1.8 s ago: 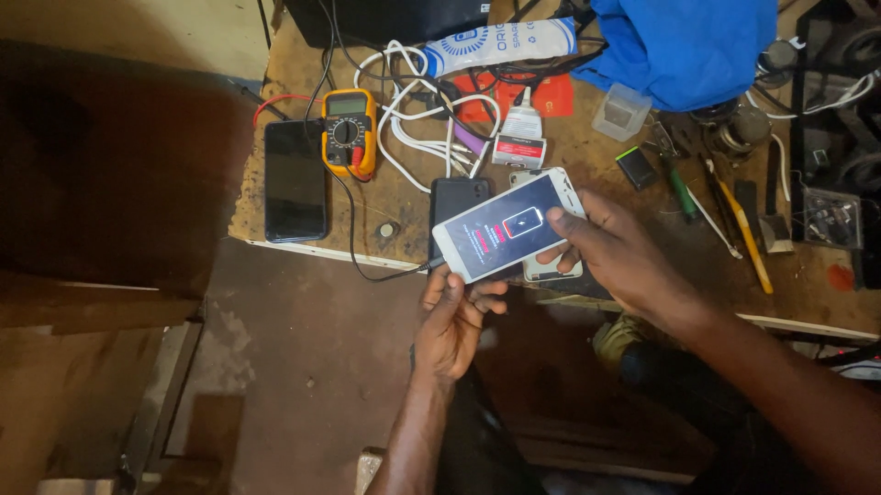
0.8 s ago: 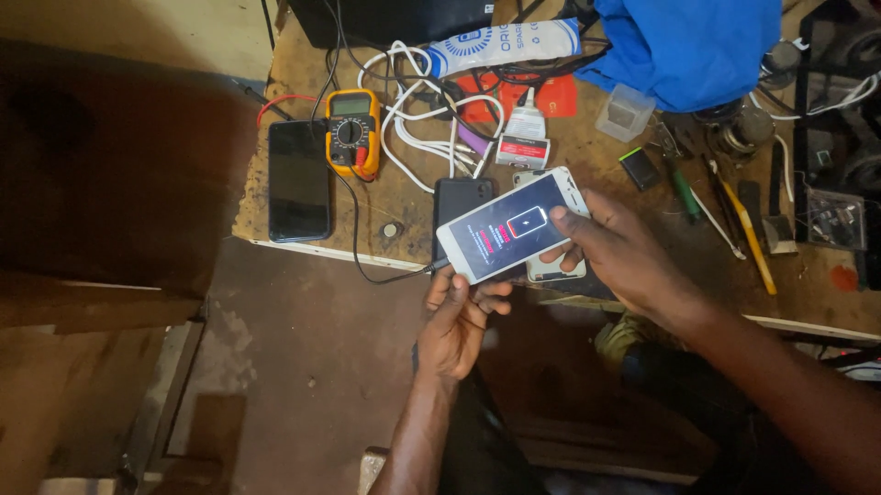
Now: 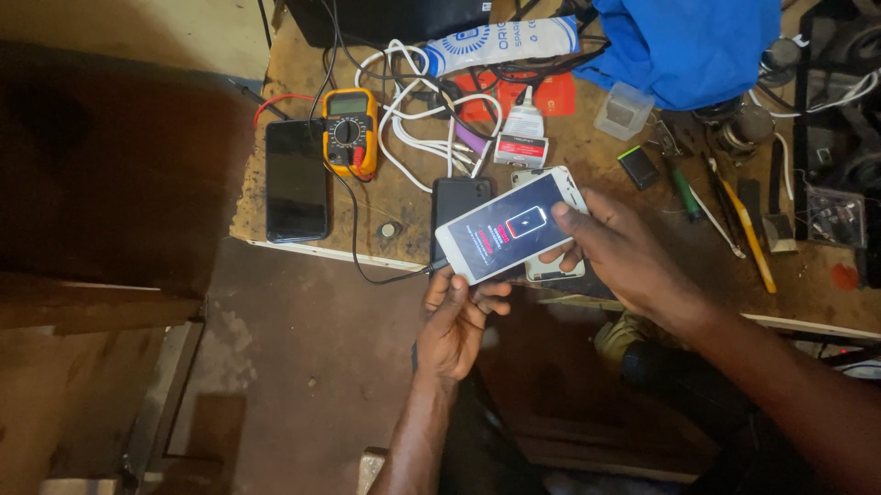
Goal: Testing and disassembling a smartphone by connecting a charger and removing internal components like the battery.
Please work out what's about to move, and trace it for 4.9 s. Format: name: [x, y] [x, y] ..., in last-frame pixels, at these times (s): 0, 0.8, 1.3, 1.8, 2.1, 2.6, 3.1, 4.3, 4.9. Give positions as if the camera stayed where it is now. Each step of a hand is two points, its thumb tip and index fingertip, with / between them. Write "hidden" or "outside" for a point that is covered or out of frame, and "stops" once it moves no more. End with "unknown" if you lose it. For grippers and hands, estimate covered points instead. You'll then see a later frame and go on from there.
white smartphone: [511, 224] [510, 224] [512, 225] [512, 225] [515, 226] [523, 221] [528, 195] [505, 208] [505, 214]
black charging cable: [354, 234] [353, 234] [354, 235] [354, 234] [356, 235] [367, 241] [398, 210] stops
left hand: [459, 278]/[468, 259] [459, 281]/[468, 266] [459, 280]/[467, 262] [459, 281]/[468, 264] [461, 284]/[470, 266] [471, 291]/[479, 274] [536, 322]/[505, 281] [526, 273]/[499, 191] [535, 280]/[487, 193]
right hand: [560, 203]/[566, 189] [560, 206]/[557, 193] [550, 221]/[550, 189] [547, 232]/[542, 201] [549, 229]/[546, 198] [547, 222]/[551, 171] [554, 201]/[561, 176] [531, 236]/[530, 240] [539, 236]/[548, 250]

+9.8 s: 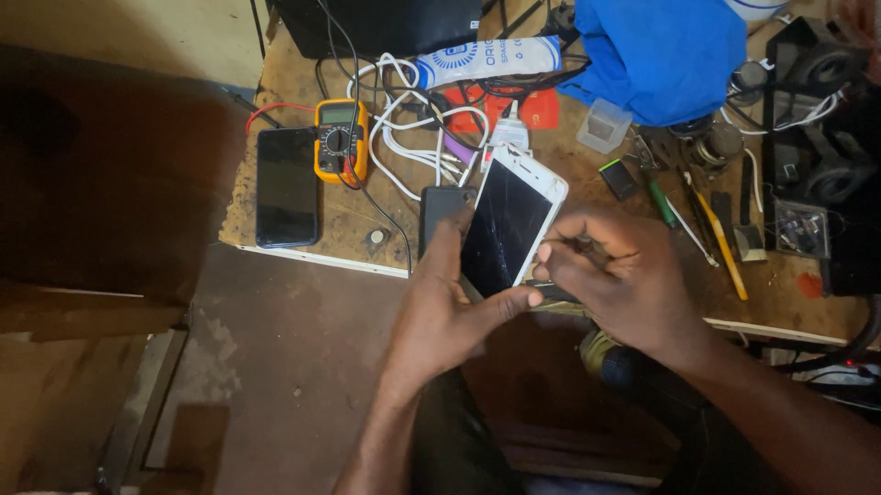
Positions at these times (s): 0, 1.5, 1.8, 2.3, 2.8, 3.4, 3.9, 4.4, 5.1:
white smartphone: [509, 230] [514, 235] [516, 237] [514, 237] [515, 237] [516, 238] [520, 242] stops
left hand: [535, 289]/[492, 209] [533, 300]/[504, 210] [537, 303]/[506, 218] [533, 304]/[506, 215] [534, 302]/[505, 220] [535, 302]/[508, 221] [534, 310]/[513, 220] stops
right hand: [542, 246]/[546, 262] [546, 257]/[548, 269] [544, 259]/[548, 271] [545, 259]/[548, 268] [547, 254]/[552, 270] [556, 256]/[556, 264] [546, 260]/[550, 269] [550, 262]/[552, 269] [557, 259]/[557, 274]

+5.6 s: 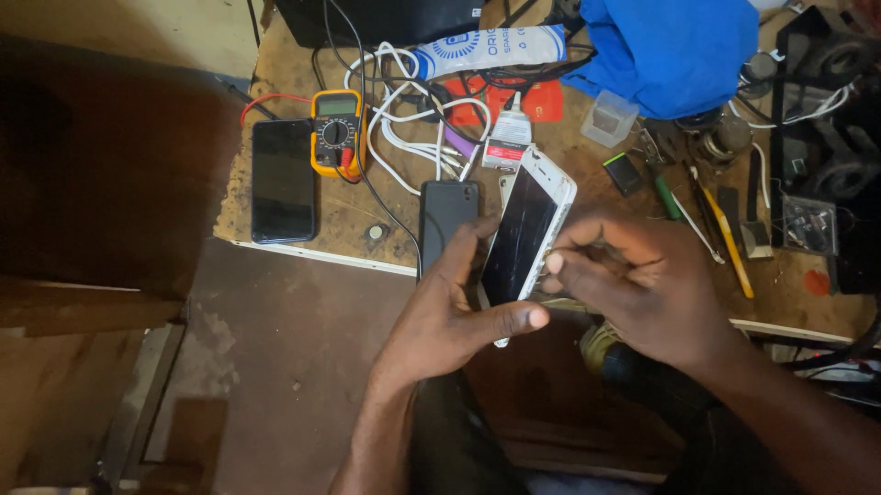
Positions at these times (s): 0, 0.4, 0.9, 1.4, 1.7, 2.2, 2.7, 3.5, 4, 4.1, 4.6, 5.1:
white smartphone: [523, 239] [524, 239] [524, 241] [520, 236] [507, 237] [506, 244] stops
small metal tweezers: hidden hidden hidden hidden hidden [584, 247] [595, 189] [530, 273] stops
left hand: [540, 309]/[513, 218] [541, 309]/[517, 216] [541, 313]/[515, 220] [540, 296]/[496, 196] [524, 295]/[500, 199] [517, 289]/[511, 213] [510, 287]/[506, 210] [521, 293]/[507, 212] [520, 292]/[503, 209] [520, 293]/[508, 212] [516, 294]/[508, 213] [516, 295]/[502, 208]
right hand: [550, 265]/[554, 269] [549, 264]/[554, 270] [549, 263]/[556, 272] [576, 206]/[567, 220] [594, 247]/[598, 247] [585, 259]/[583, 241] [590, 197]/[588, 191] [539, 284]/[530, 273] [537, 285]/[531, 268] stops

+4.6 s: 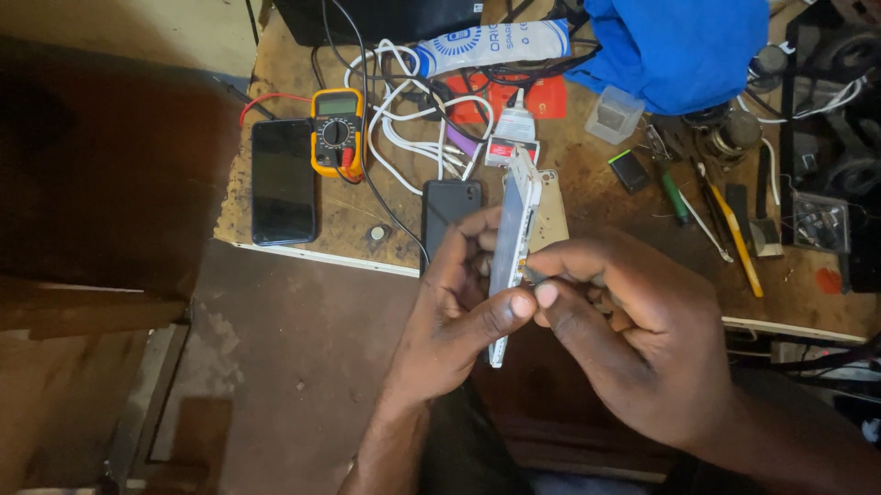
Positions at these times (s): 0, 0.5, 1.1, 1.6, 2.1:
left hand: [524, 299]/[514, 214] [525, 300]/[508, 209] [523, 298]/[505, 206] [524, 299]/[501, 206] [529, 299]/[491, 204]

